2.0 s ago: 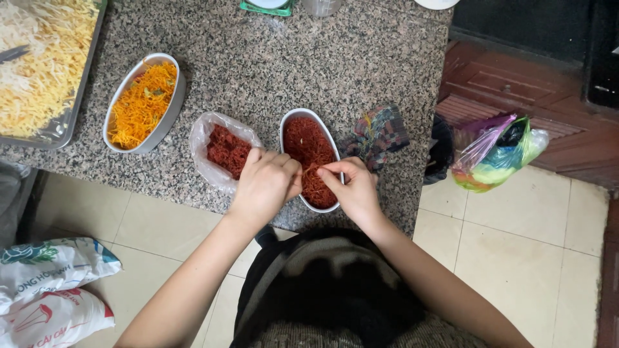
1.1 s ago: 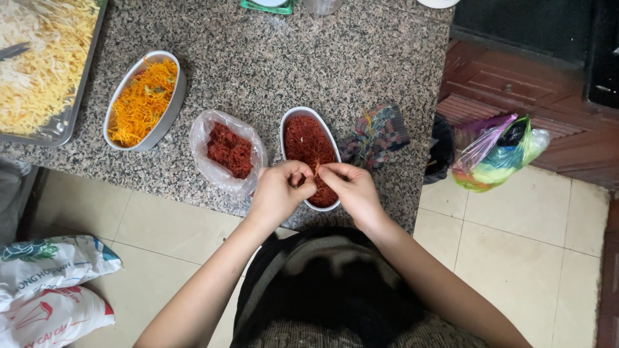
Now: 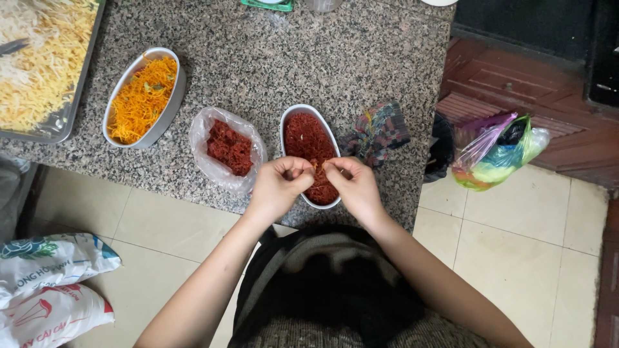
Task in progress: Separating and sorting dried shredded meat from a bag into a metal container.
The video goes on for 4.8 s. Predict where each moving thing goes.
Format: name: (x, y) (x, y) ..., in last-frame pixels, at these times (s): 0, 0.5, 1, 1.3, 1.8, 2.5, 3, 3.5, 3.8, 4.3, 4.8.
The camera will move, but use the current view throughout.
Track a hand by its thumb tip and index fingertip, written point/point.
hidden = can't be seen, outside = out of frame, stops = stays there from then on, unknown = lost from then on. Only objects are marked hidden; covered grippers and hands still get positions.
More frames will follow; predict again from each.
left hand: (311, 175)/(311, 173) (312, 176)/(307, 176) (314, 174)/(313, 173) (313, 174)/(313, 176) (304, 172)/(306, 167) (299, 185)/(296, 179) (293, 197)/(295, 177) (312, 197)/(304, 180) (285, 192)/(284, 180) (218, 183)/(217, 174) (194, 191)/(196, 182)
right hand: (326, 168)/(324, 166) (319, 173)/(319, 168) (322, 171)/(320, 168) (323, 170)/(320, 168) (331, 175)/(330, 166) (326, 184)/(324, 178) (328, 173)/(311, 155) (327, 175)/(314, 155) (325, 181)/(319, 172) (278, 184)/(278, 174) (237, 156)/(245, 146)

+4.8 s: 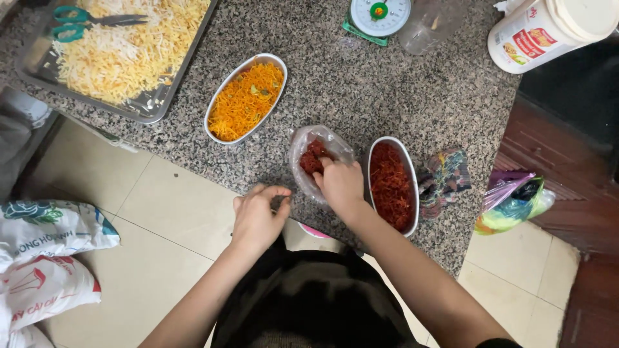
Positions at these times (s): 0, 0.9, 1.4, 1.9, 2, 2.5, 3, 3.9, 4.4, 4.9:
piece of dried red meat: hidden (330, 185) (369, 193) (405, 201) (407, 204) stops
left hand: (288, 204)/(288, 196) (317, 192)/(317, 181) (369, 204)/(365, 197) (401, 208)/(401, 206) (405, 209)/(404, 206) (400, 207)/(402, 204) (400, 210)/(403, 211) (396, 210)/(391, 208) (399, 207)/(398, 201) (407, 206)/(405, 203)
right hand: (316, 174)/(323, 165) (337, 185)/(341, 179) (373, 200)/(371, 193) (411, 207)/(407, 202) (415, 206)/(411, 202) (420, 212)/(419, 205) (419, 212)/(416, 208) (425, 207)/(421, 203) (418, 210)/(415, 202) (415, 213)/(412, 206)

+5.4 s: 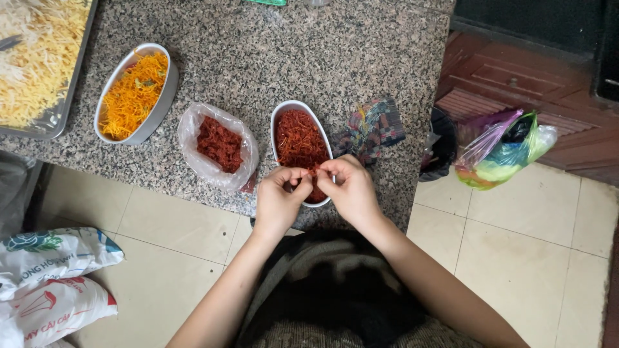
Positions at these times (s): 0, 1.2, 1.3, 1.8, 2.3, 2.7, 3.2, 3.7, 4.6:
left hand: (308, 180)/(307, 176) (302, 176)/(303, 177) (298, 172)/(298, 173) (293, 166)/(293, 158) (306, 178)/(302, 172) (314, 178)/(308, 170) stops

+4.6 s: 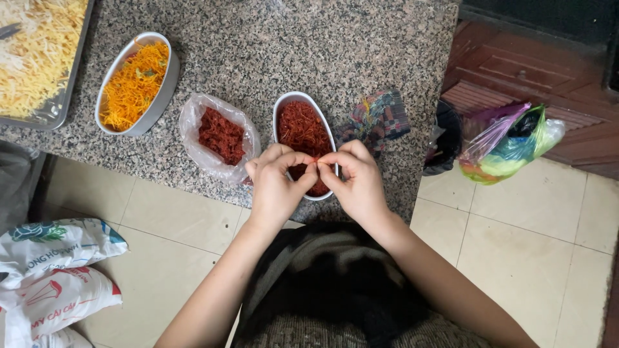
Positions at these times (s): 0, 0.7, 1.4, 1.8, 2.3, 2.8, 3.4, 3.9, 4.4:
piece of dried red meat: hidden hidden hidden hidden hidden hidden (197, 139) (221, 138) (253, 151)
left hand: (315, 171)/(309, 163) (296, 162)/(293, 158) (307, 161)/(299, 160) (307, 177)/(298, 156) (230, 145)/(224, 137) (222, 151)/(211, 140) (201, 141)/(201, 139) (205, 146)/(200, 142) (249, 160)/(245, 152)
right hand: (322, 167)/(325, 160) (323, 168)/(325, 159) (323, 174)/(328, 166) (329, 171)/(329, 160) (332, 173)/(331, 164) (333, 174)/(332, 164) (288, 166)/(288, 158) (232, 143)/(236, 139) (294, 160)/(292, 161)

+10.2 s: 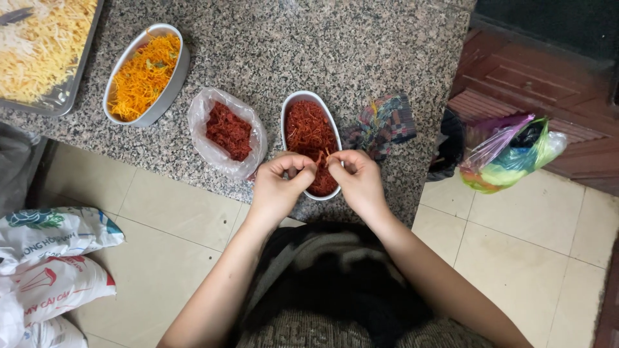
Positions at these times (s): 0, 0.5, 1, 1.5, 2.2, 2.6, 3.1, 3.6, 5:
piece of dried red meat: (320, 159) (318, 157) (319, 158) (320, 158) (322, 159) (321, 158) (320, 158) (322, 158) (329, 148)
left hand: (312, 172)/(313, 169) (312, 170)/(309, 166) (314, 171)/(311, 166) (312, 169)/(310, 166) (318, 176)/(312, 170) (317, 169)/(311, 166) (315, 169)/(312, 164) (316, 172)/(314, 166) (304, 158)/(307, 156)

